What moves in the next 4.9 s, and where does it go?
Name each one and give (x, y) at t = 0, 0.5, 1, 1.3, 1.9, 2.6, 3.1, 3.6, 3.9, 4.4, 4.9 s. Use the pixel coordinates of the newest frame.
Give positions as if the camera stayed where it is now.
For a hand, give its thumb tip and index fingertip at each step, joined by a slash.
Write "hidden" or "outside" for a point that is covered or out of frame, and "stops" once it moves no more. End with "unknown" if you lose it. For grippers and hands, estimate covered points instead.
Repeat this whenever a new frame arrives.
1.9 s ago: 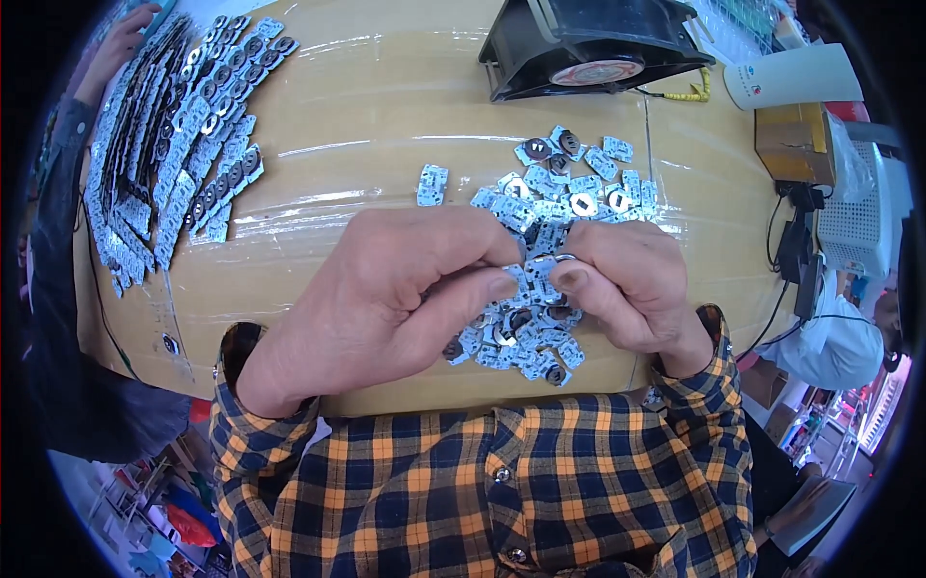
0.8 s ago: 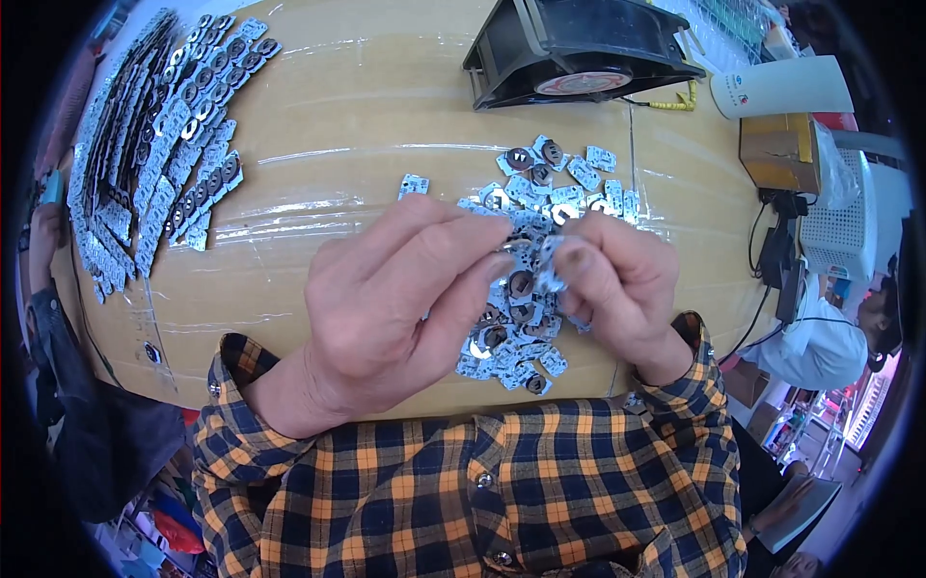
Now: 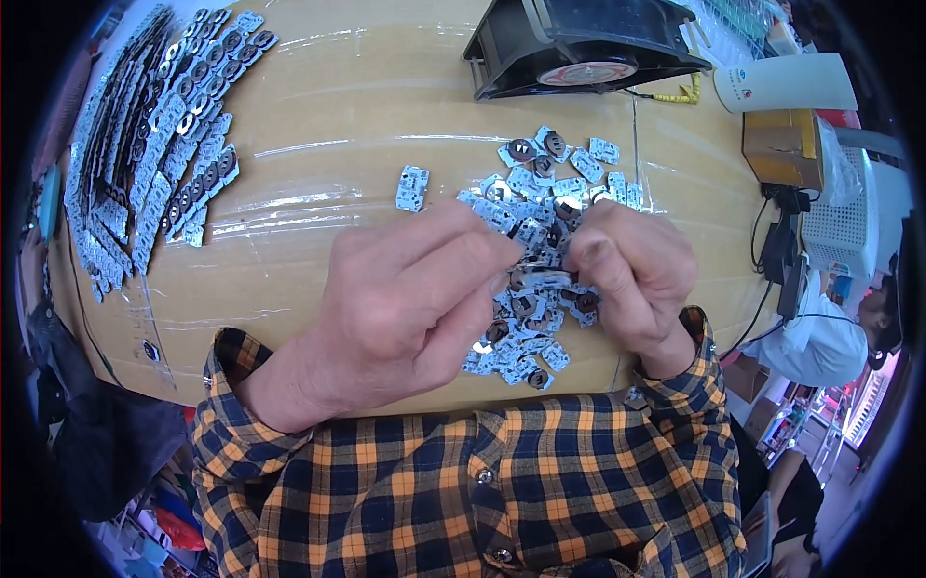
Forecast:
strip of small light-blue circuit boards: (524, 275) (482, 291) (485, 292) (480, 304) (526, 272) (493, 253) (485, 277) (494, 260) (481, 269) (519, 251) (526, 265)
small light-blue circuit board: hidden hidden hidden (571, 300) (556, 263) hidden hidden hidden hidden hidden hidden
small light-blue circuit board: hidden hidden hidden hidden hidden hidden hidden hidden (574, 262) (553, 250) (558, 239)
left hand: (472, 273)/(506, 250) (501, 307)/(509, 289) (505, 301)/(508, 275) (526, 312)/(513, 284) (486, 277)/(514, 257) (480, 264)/(498, 231) (506, 297)/(520, 267) (504, 276)/(504, 251) (515, 288)/(512, 267) (491, 262)/(512, 235) (488, 274)/(512, 247)
right hand: (562, 250)/(573, 266) (556, 304)/(573, 302) (540, 308)/(565, 294) (568, 279)/(570, 313) (563, 260)/(570, 287) (543, 262)/(548, 258) (558, 280)/(556, 282) (545, 278)/(554, 276) (585, 246)/(580, 294) (564, 241)/(566, 283) (578, 238)/(575, 260)

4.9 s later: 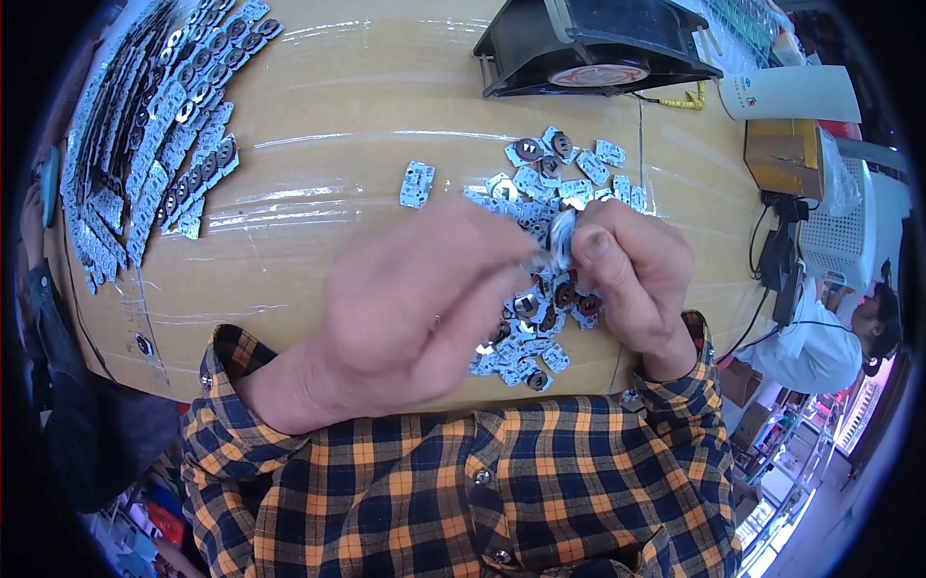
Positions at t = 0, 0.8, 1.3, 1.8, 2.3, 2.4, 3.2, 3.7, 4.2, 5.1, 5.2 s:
strip of small light-blue circuit boards: (532, 263) (513, 290) (516, 256) (540, 277) (510, 248) (514, 254) (530, 267) (529, 272) (537, 281) (551, 298) (551, 299)
small light-blue circuit board: hidden (572, 306) (556, 268) (563, 267) (575, 236) (577, 247) hidden hidden hidden hidden hidden
small light-blue circuit board: hidden hidden hidden hidden hidden hidden (569, 258) (550, 266) (577, 237) hidden hidden
left hand: (493, 271)/(519, 244) (520, 303)/(526, 287) (496, 263)/(511, 227) (498, 283)/(535, 258) (496, 272)/(522, 239) (506, 280)/(528, 250) (513, 282)/(532, 240) (497, 269)/(523, 246) (501, 279)/(526, 261) (529, 309)/(545, 280) (530, 308)/(546, 279)
right hand: (584, 238)/(578, 260) (575, 290)/(575, 311) (564, 261)/(554, 288) (573, 244)/(559, 281) (563, 253)/(569, 256) (572, 257)/(571, 260) (587, 235)/(569, 285) (560, 251)/(553, 286) (561, 257)/(567, 262) (580, 273)/(564, 317) (579, 274)/(562, 317)

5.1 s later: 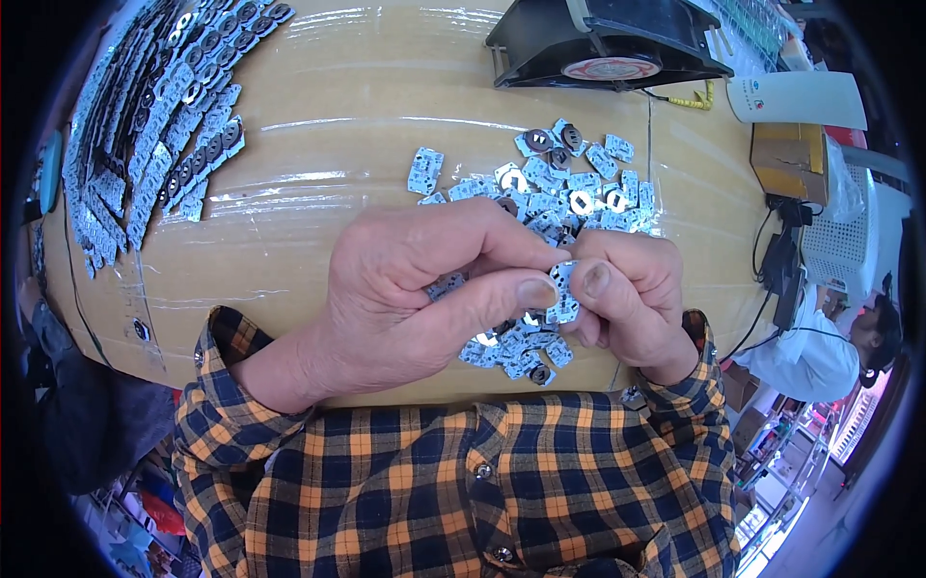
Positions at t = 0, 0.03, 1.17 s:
left hand: (533, 300)/(551, 272) (534, 300)/(551, 271) (211, 160)/(218, 121)
right hand: (586, 266)/(567, 310) (585, 266)/(566, 311) (617, 236)/(602, 261)

